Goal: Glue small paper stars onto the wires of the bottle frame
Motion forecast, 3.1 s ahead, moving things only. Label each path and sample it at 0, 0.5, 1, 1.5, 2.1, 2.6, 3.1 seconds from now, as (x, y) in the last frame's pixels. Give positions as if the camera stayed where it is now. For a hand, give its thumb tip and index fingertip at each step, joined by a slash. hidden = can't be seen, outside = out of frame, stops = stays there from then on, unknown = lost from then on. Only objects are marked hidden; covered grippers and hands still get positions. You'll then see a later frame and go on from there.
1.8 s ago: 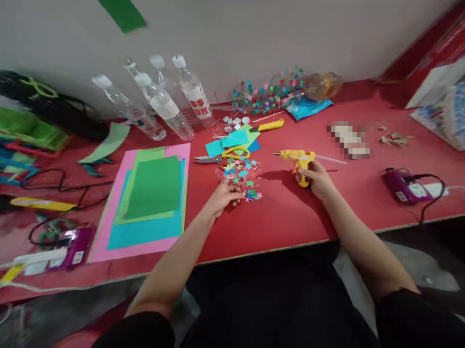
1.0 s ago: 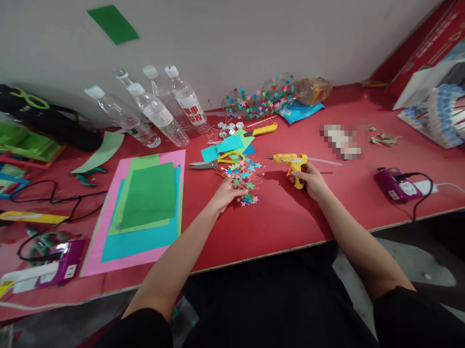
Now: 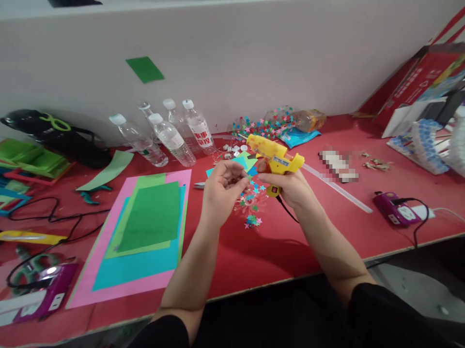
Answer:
yellow hot glue gun: (275, 157) (264, 166) (262, 181) (276, 183) (285, 195) (277, 205) (274, 203)
left hand: (249, 180)/(241, 171) (248, 182)/(240, 177) (253, 180)/(253, 190) (259, 192)/(257, 199) (240, 197)/(241, 199) (236, 196)/(238, 198) (236, 196)/(238, 197)
right hand: (257, 176)/(261, 169) (250, 180)/(254, 180) (253, 187)/(258, 188) (261, 191)/(265, 191) (267, 205)/(267, 199) (263, 214)/(253, 201) (261, 211)/(253, 199)

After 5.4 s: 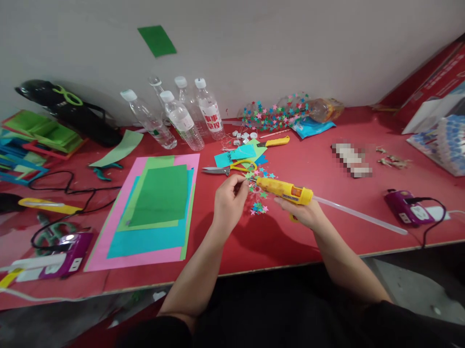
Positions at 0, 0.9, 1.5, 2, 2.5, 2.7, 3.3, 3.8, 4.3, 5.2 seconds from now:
yellow hot glue gun: (286, 191) (287, 192) (303, 165) (292, 168) stops
small green paper star: (247, 178) (248, 177) (253, 187) (257, 192) (257, 201) (260, 201) (261, 205) (262, 207) (262, 206) (258, 204)
left hand: (246, 182)/(248, 187) (247, 183)/(249, 187) (250, 187)/(250, 192) (256, 196)/(256, 200) (256, 201)/(256, 208) (258, 202)/(259, 207) (252, 201)/(253, 207) (255, 208)/(258, 196) (256, 207)/(259, 201) (254, 208)/(259, 200)
right hand: (272, 198)/(264, 189) (273, 199)/(266, 192) (294, 177)/(299, 172) (292, 170)/(292, 170) (295, 172)/(298, 176) (276, 197)/(273, 196) (274, 202)/(271, 205) (269, 208)/(264, 209) (268, 207)/(263, 206) (264, 207)/(261, 205)

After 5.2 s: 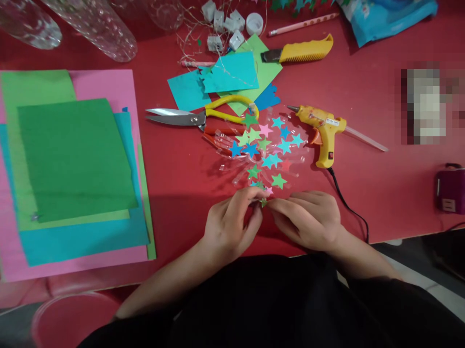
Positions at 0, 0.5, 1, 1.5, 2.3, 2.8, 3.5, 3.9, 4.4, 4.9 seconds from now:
left hand: (255, 205)/(266, 196) (258, 206)/(269, 197) (259, 203)/(268, 196) (261, 204)/(267, 198) (260, 204)/(266, 200) (261, 204)/(269, 200) (254, 203)/(263, 195) (254, 202)/(263, 194) (258, 203)/(266, 192) (252, 201)/(256, 190)
right hand: (275, 210)/(268, 206) (274, 205)/(268, 201) (274, 203)/(268, 200) (273, 199)/(269, 197) (272, 201)/(269, 201) (271, 200)/(269, 198) (271, 202)/(267, 198) (271, 201)/(267, 198) (270, 202)/(268, 200) (284, 200)/(280, 200)

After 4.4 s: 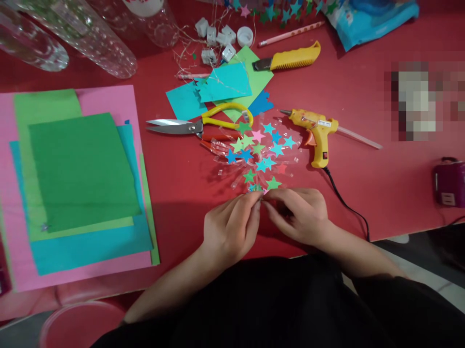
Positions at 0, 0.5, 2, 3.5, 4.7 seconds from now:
yellow hot glue gun: (316, 127) (316, 127) (316, 127) (347, 123) (303, 191)
left hand: (255, 204)/(262, 194) (249, 203)/(252, 192) (270, 207)/(261, 212) (270, 200)/(265, 210) (252, 195)/(250, 201)
right hand: (267, 203)/(265, 201) (279, 201)/(275, 200) (273, 192)/(278, 191) (341, 142)/(344, 135) (293, 207)/(282, 189)

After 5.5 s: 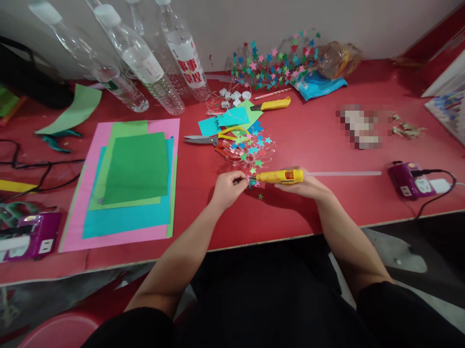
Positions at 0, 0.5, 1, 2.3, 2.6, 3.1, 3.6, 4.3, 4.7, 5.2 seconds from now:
yellow hot glue gun: (281, 177) (281, 177) hidden (294, 157) stops
left hand: (247, 182)/(246, 187) (248, 181)/(246, 187) (249, 182)/(248, 188) (253, 192)/(254, 194) (241, 178)/(243, 182) (239, 179)/(247, 171) (240, 177)/(246, 171) (241, 178)/(247, 174) stops

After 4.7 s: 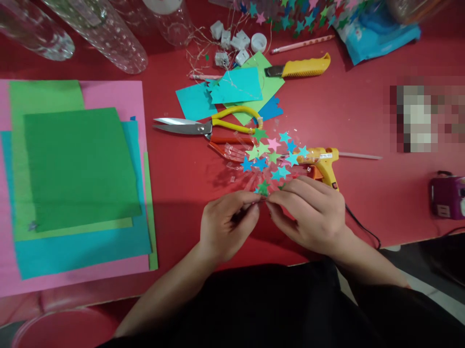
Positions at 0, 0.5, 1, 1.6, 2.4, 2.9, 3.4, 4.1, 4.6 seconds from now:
clear bottle frame with paper stars: (269, 160) (268, 161) (264, 160) (260, 155) (263, 157) (258, 159) (261, 154) (259, 158) (256, 161)
left hand: (253, 204)/(262, 202) (257, 202)/(262, 201) (259, 194)/(261, 197) (255, 187)/(251, 187) (254, 190)/(252, 186) (257, 192)/(256, 189) (257, 195)/(258, 190) (257, 195)/(257, 193) (256, 194)/(255, 196)
right hand: (271, 202)/(269, 203) (274, 203)/(269, 202) (310, 178)/(305, 181) (350, 167)/(448, 125) (300, 191)/(288, 184) (270, 197)/(266, 192) stops

